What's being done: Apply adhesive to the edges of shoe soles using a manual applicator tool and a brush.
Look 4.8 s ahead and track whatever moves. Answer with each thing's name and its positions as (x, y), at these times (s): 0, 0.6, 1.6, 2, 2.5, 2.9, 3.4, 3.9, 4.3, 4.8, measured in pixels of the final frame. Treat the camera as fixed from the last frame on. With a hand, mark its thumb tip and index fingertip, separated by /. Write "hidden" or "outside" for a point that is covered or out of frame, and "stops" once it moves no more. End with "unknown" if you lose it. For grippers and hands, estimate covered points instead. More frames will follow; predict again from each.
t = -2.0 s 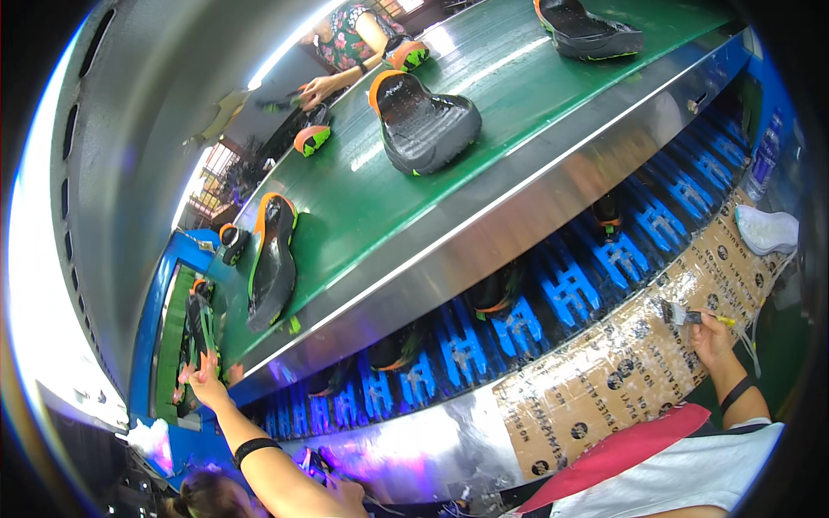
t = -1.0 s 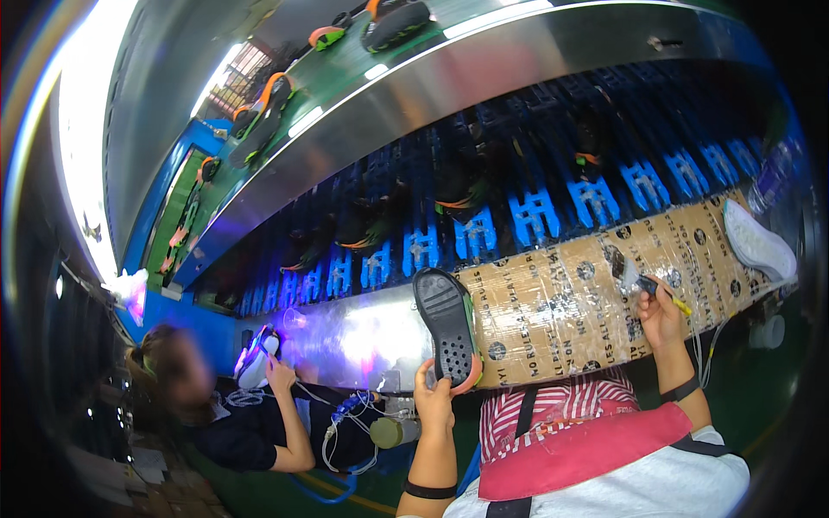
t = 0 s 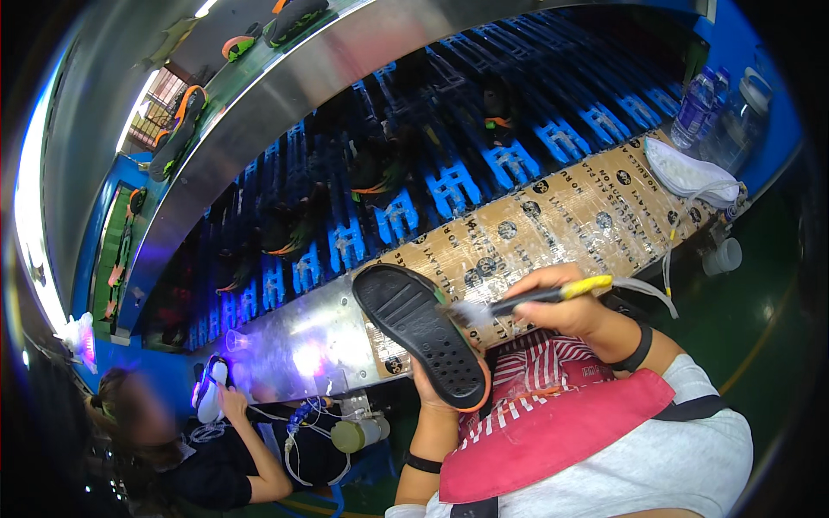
glue brush with black and yellow handle: (528, 299) (454, 367) (454, 363) (453, 384) (457, 399) (463, 390) (467, 385) (476, 381) (479, 387) (478, 407)
black shoe sole with orange and green trim: (422, 334) hidden (410, 323) (393, 319) (375, 330) (363, 332) (364, 328) (350, 327) (356, 323) (387, 320)
right hand: (521, 309)/(509, 296) (449, 369)/(440, 353) (448, 372)/(439, 356) (447, 390)/(435, 378) (451, 407)/(434, 393) (451, 402)/(434, 383) (453, 402)/(437, 383) (471, 403)/(451, 390) (471, 407)/(452, 395) (473, 414)/(454, 406)

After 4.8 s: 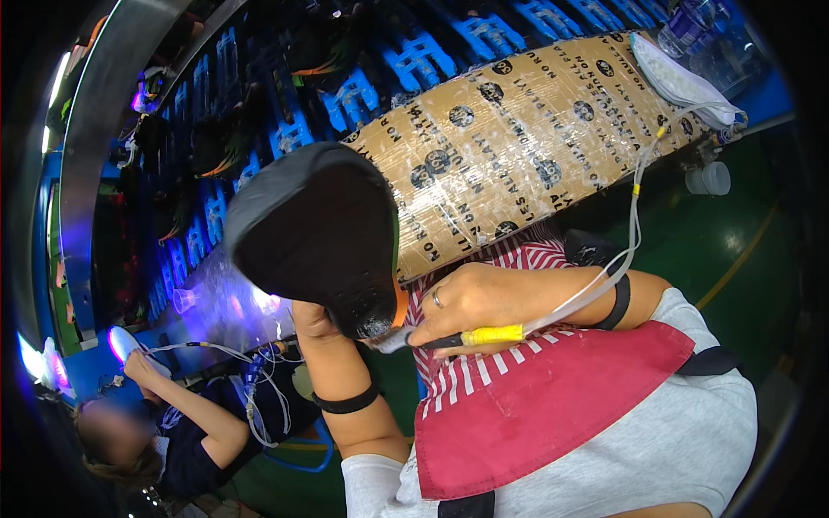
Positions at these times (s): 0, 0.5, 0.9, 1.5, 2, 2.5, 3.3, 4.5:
glue brush with black and yellow handle: (449, 341) (452, 325) (456, 328) (463, 305) (475, 243) (463, 240) (393, 231) (408, 301)
black shoe sole with orange and green trim: (321, 240) (396, 218) (413, 237) (364, 214) (320, 264) (378, 253) (384, 258) (339, 227)
left hand: (307, 283)/(323, 227) (343, 260)/(373, 246) (372, 254)/(393, 238) (331, 234)/(358, 224) (292, 298)/(307, 257) (341, 287)/(373, 243) (364, 287)/(395, 244) (331, 290)/(361, 221)
right hand: (444, 350)/(420, 343) (448, 331)/(416, 328) (451, 343)/(423, 337) (457, 328)/(432, 317) (469, 271)/(448, 243) (440, 262)/(426, 239) (376, 242)/(380, 216) (394, 316)/(379, 294)

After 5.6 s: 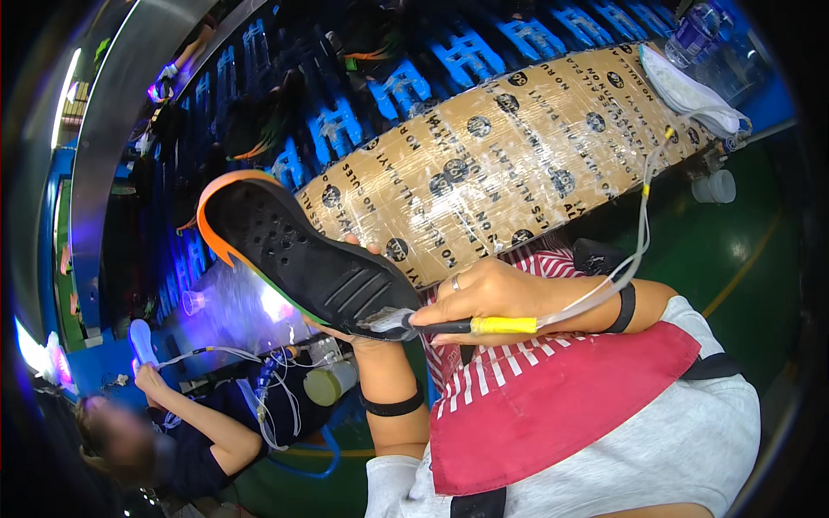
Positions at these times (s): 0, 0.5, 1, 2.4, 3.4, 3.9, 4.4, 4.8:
glue brush with black and yellow handle: (451, 326) (472, 344) (465, 337) (473, 333) (482, 204) (492, 187) (510, 169) (509, 170)
black shoe sole with orange and green trim: (304, 259) (358, 228) (416, 241) (403, 255) (417, 239) (359, 240) (144, 242) (58, 153)
left hand: (297, 320)/(321, 244) (306, 289)/(349, 231) (350, 255)/(383, 222) (359, 244)/(377, 229) (370, 254)/(403, 231) (322, 297)/(361, 247) (175, 369)/(157, 269) (37, 226)/(59, 187)
right hand: (443, 342)/(418, 324) (467, 347)/(440, 346) (480, 333)/(441, 333) (482, 332)/(451, 329) (466, 227)/(457, 210) (483, 205)/(471, 181) (499, 181)/(486, 165) (504, 177)/(492, 161)

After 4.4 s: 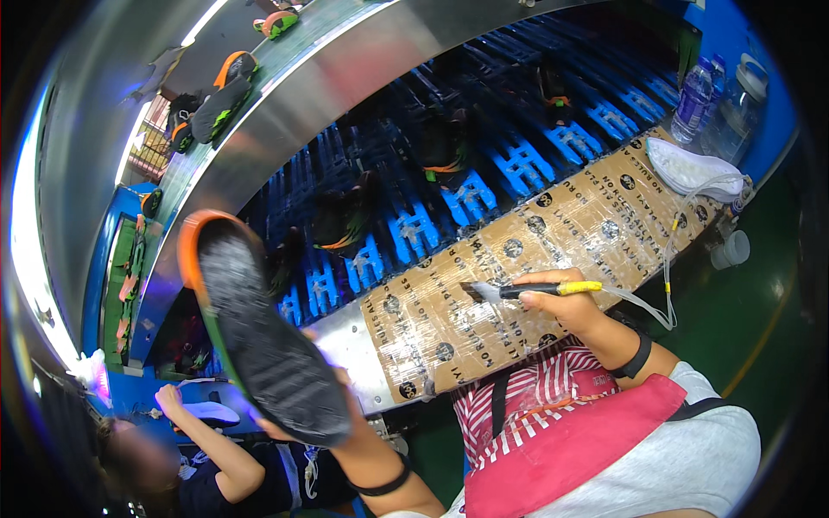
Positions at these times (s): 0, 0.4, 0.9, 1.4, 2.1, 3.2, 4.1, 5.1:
glue brush with black and yellow handle: (531, 290) (531, 290) (543, 263) (550, 258) (551, 258) (552, 256) (549, 262) (549, 265)
black shoe sole with orange and green trim: (262, 334) (146, 219) (150, 203) (158, 188) (147, 165) stops
left hand: (259, 422)/(253, 349) (115, 269)/(140, 244) (130, 238)/(132, 252) (137, 234)/(139, 250) unknown
right hand: (522, 301)/(513, 287) (526, 297)/(517, 284) (539, 270)/(532, 261) (551, 261)/(543, 254) (553, 259)/(543, 252) (557, 257)/(546, 250) (550, 265)/(539, 257) (547, 269)/(538, 260)

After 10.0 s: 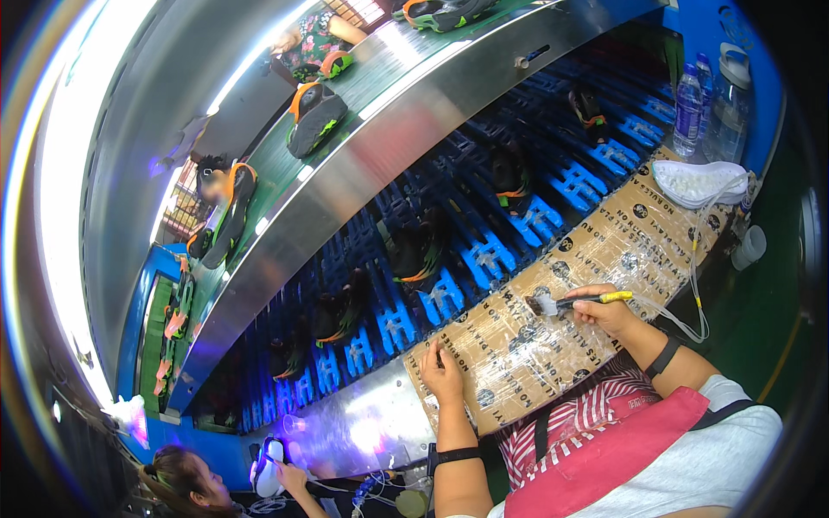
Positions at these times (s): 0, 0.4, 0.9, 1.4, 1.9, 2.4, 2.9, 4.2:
glue brush with black and yellow handle: (579, 300) (581, 299) (588, 296) (592, 295) (585, 295) (580, 292) (598, 320) (501, 405)
black shoe sole with orange and green trim: (180, 307) (180, 307) (180, 307) (181, 292) (177, 303) (328, 365) (450, 383) hidden
left hand: (443, 352)/(437, 340) (323, 349)/(302, 345) (190, 333)/(172, 339) (189, 329)/(171, 322) (166, 341)/(167, 346) (359, 434)/(359, 451) (446, 429)/(435, 413) unknown
right hand: (576, 306)/(567, 298) (582, 303)/(573, 296) (591, 296)/(584, 292) (596, 293)/(593, 290) (587, 295)/(580, 290) (587, 290)/(575, 285) (599, 320)/(588, 312) (502, 400)/(495, 388)

